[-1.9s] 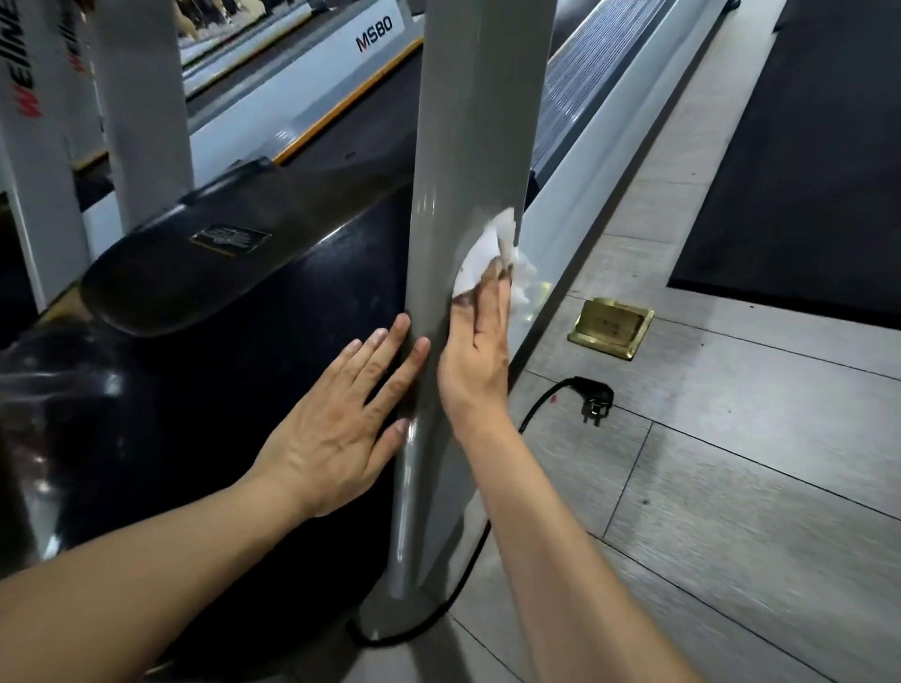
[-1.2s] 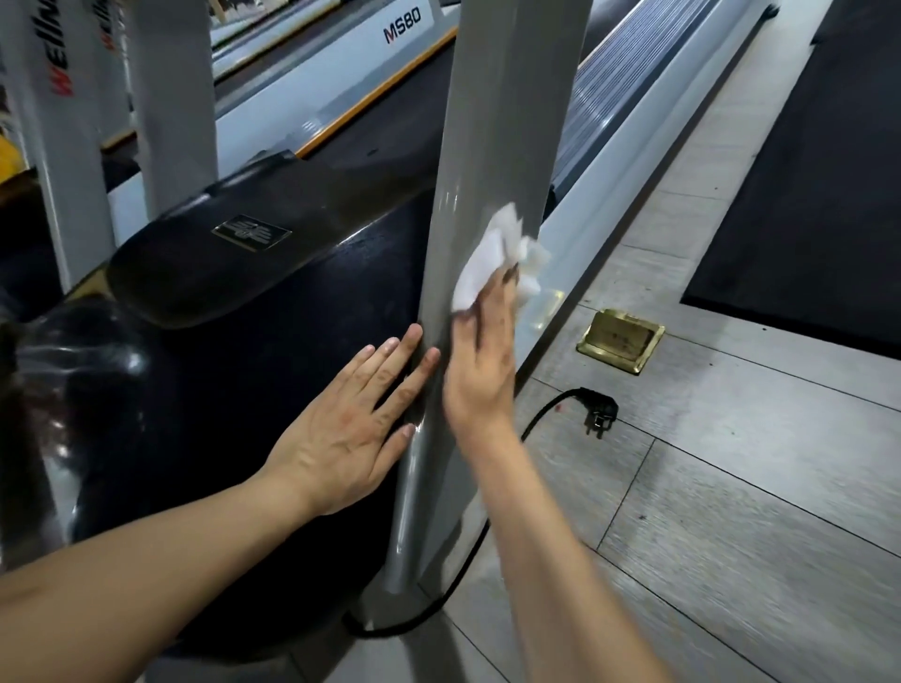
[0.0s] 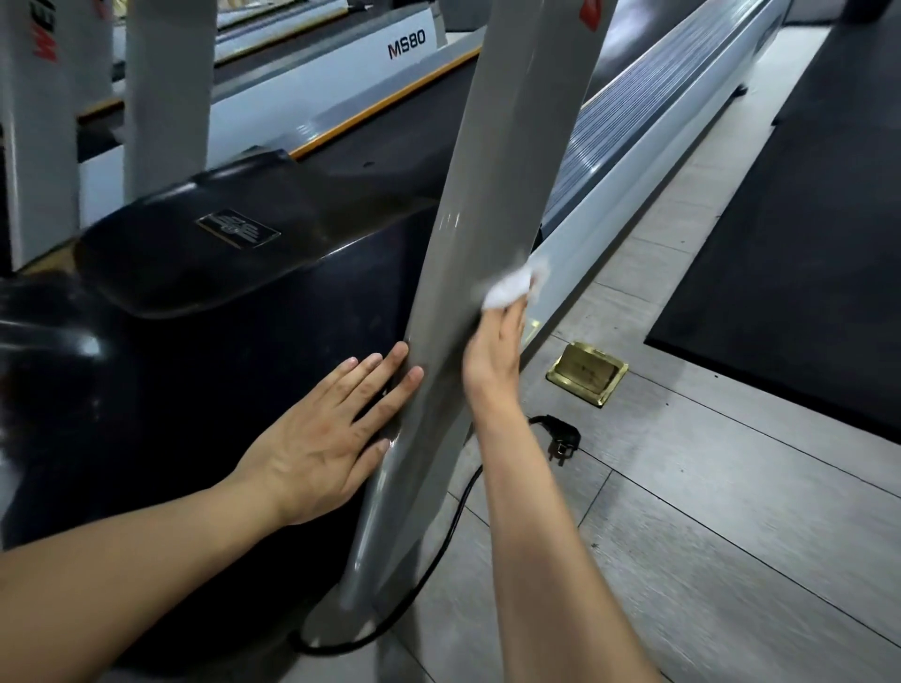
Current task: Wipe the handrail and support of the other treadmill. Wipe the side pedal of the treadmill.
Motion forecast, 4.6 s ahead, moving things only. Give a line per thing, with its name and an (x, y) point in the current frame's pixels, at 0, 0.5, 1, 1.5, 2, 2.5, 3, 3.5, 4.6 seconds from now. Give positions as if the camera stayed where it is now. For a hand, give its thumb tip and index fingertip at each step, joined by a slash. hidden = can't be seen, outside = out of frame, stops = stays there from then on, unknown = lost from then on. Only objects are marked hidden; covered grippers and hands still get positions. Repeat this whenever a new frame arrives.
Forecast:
white cleaning wipe: (514, 286) (494, 223) (493, 351) (666, 225) (749, 172) (638, 153) (539, 200) (511, 193) (525, 198)
left hand: (386, 438)/(406, 369) (388, 438)/(406, 368) (396, 439)/(411, 368) (603, 332)/(593, 295) (644, 268)/(632, 230) (605, 249)/(574, 199) (590, 258)/(552, 206) (591, 247)/(546, 208) (600, 242)/(551, 204)
right hand: (503, 294)/(530, 276) (464, 262)/(507, 198) (504, 382)/(491, 344) (679, 241)/(660, 217) (769, 159)/(743, 152) (650, 152)/(627, 143) (561, 215)/(533, 214) (533, 201)/(504, 208) (545, 212)/(513, 212)

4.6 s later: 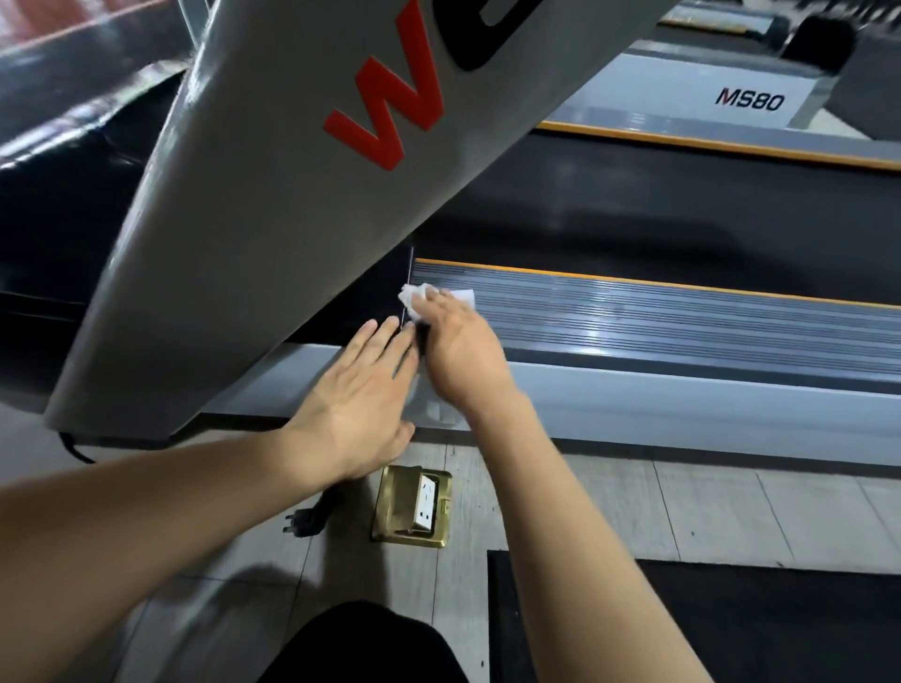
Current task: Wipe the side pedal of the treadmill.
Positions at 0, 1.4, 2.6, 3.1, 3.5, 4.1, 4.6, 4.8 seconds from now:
white cleaning wipe: (434, 299) (534, 320) (572, 292) (678, 332) (782, 340) (818, 316) (788, 284) (687, 288)
left hand: (418, 406)/(420, 324) (483, 409)/(500, 326) (504, 401)/(504, 326) (560, 397)/(566, 334) (602, 398)/(600, 330) (641, 331)/(617, 290) stops
right hand: (430, 328)/(413, 299) (547, 361)/(533, 316) (573, 309)/(550, 297) (673, 369)/(643, 326) (789, 377)/(750, 330) (828, 350)/(798, 313) (808, 317)/(786, 288) (710, 315)/(671, 290)

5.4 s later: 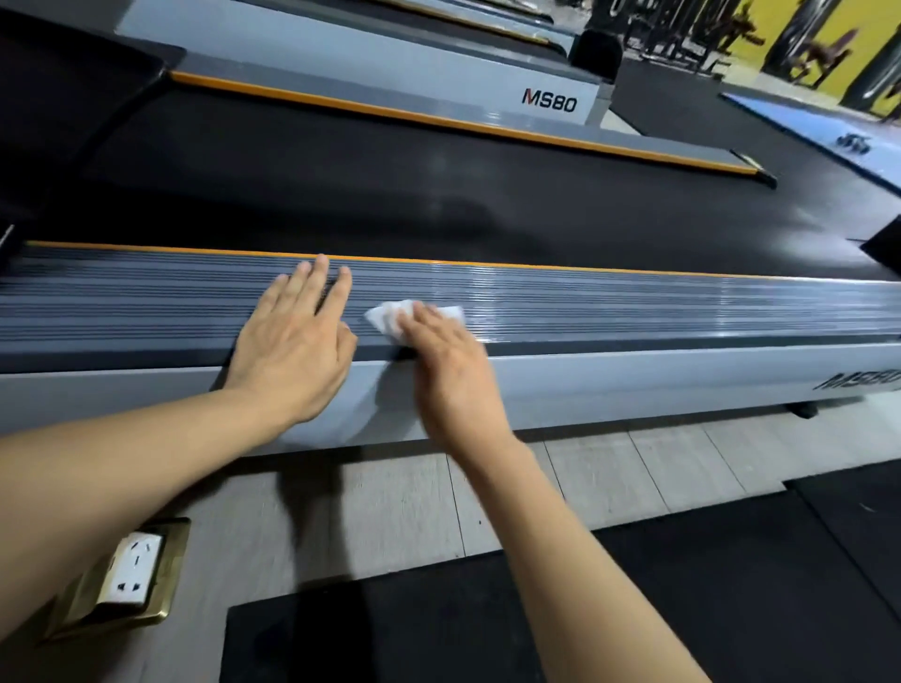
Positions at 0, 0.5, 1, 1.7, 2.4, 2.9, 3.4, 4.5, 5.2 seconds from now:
white cleaning wipe: (408, 318) (614, 304) (593, 275) (548, 268) (619, 303) (666, 306) (692, 295) (672, 271) (708, 315)
left hand: (346, 322)/(338, 272) (512, 315)/(506, 270) (525, 308)/(502, 271) (523, 311)/(507, 270) (577, 310)/(558, 282) (636, 294)/(635, 269) (640, 293)/(628, 275) (638, 293)/(627, 278) (691, 310)/(677, 293)
right hand: (426, 353)/(395, 320) (614, 326)/(583, 297) (596, 297)/(566, 271) (569, 290)/(534, 268) (642, 336)/(604, 309) (668, 344)/(643, 312) (708, 323)/(680, 300) (694, 292)/(655, 281) (733, 343)/(707, 321)

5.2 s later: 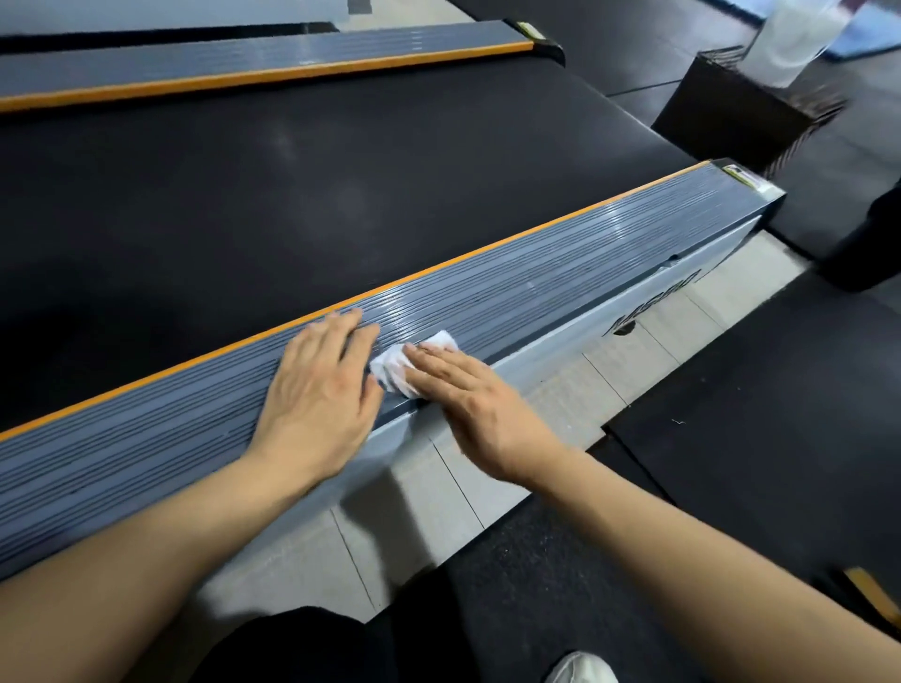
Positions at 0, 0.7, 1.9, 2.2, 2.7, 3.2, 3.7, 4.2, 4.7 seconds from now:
white cleaning wipe: (407, 362) (483, 320) (447, 271) (546, 227) (514, 242) (602, 231) (636, 235) (588, 264) (674, 215)
left hand: (370, 376)/(367, 337) (447, 327)/(441, 294) (443, 325)/(437, 280) (465, 321)/(462, 287) (489, 339)/(464, 314) (542, 322)/(538, 268) (547, 302)/(526, 278) (544, 308)/(534, 270) (607, 264)/(588, 233)
right hand: (443, 393)/(409, 368) (515, 355)/(484, 323) (481, 301)/(439, 271) (566, 252)/(526, 220) (537, 263)/(493, 243) (621, 258)/(588, 250) (645, 278)/(621, 244) (617, 298)/(585, 273) (692, 242)/(664, 223)

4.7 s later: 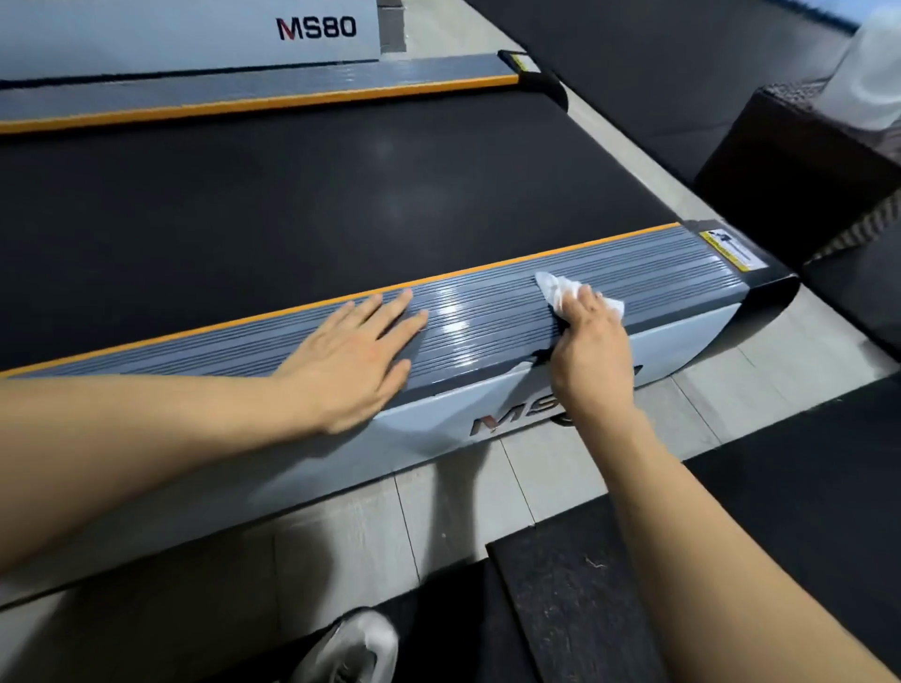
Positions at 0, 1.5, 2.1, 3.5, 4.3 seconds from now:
white cleaning wipe: (572, 294) (576, 284) (531, 305) (672, 212) (688, 265)
left hand: (409, 355)/(421, 308) (436, 348)/(439, 305) (440, 345)/(442, 306) (592, 286)/(599, 270) (586, 275)/(594, 257)
right hand: (581, 335)/(570, 302) (580, 319)/(551, 286) (539, 333)/(507, 303) (697, 229)/(667, 204) (686, 289)/(672, 273)

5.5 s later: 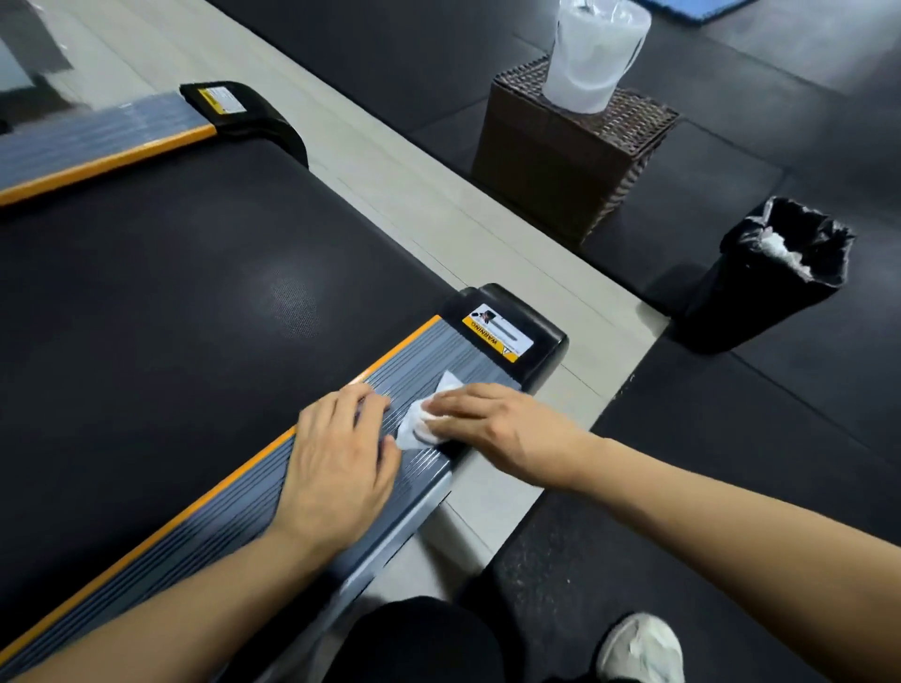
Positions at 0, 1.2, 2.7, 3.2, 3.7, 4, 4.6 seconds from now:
white cleaning wipe: (427, 415) (463, 291) (523, 312) (540, 309) (540, 354) (556, 382) (553, 386)
left hand: (386, 438)/(384, 418) (485, 382)/(487, 345) (507, 360)/(477, 338) (506, 362)/(491, 330) stops
right hand: (465, 425)/(428, 419) (480, 307)/(445, 322) (532, 356)/(497, 354) (559, 321)/(537, 323) (549, 390)/(527, 369) (544, 398)/(556, 376) (537, 403)/(549, 379)

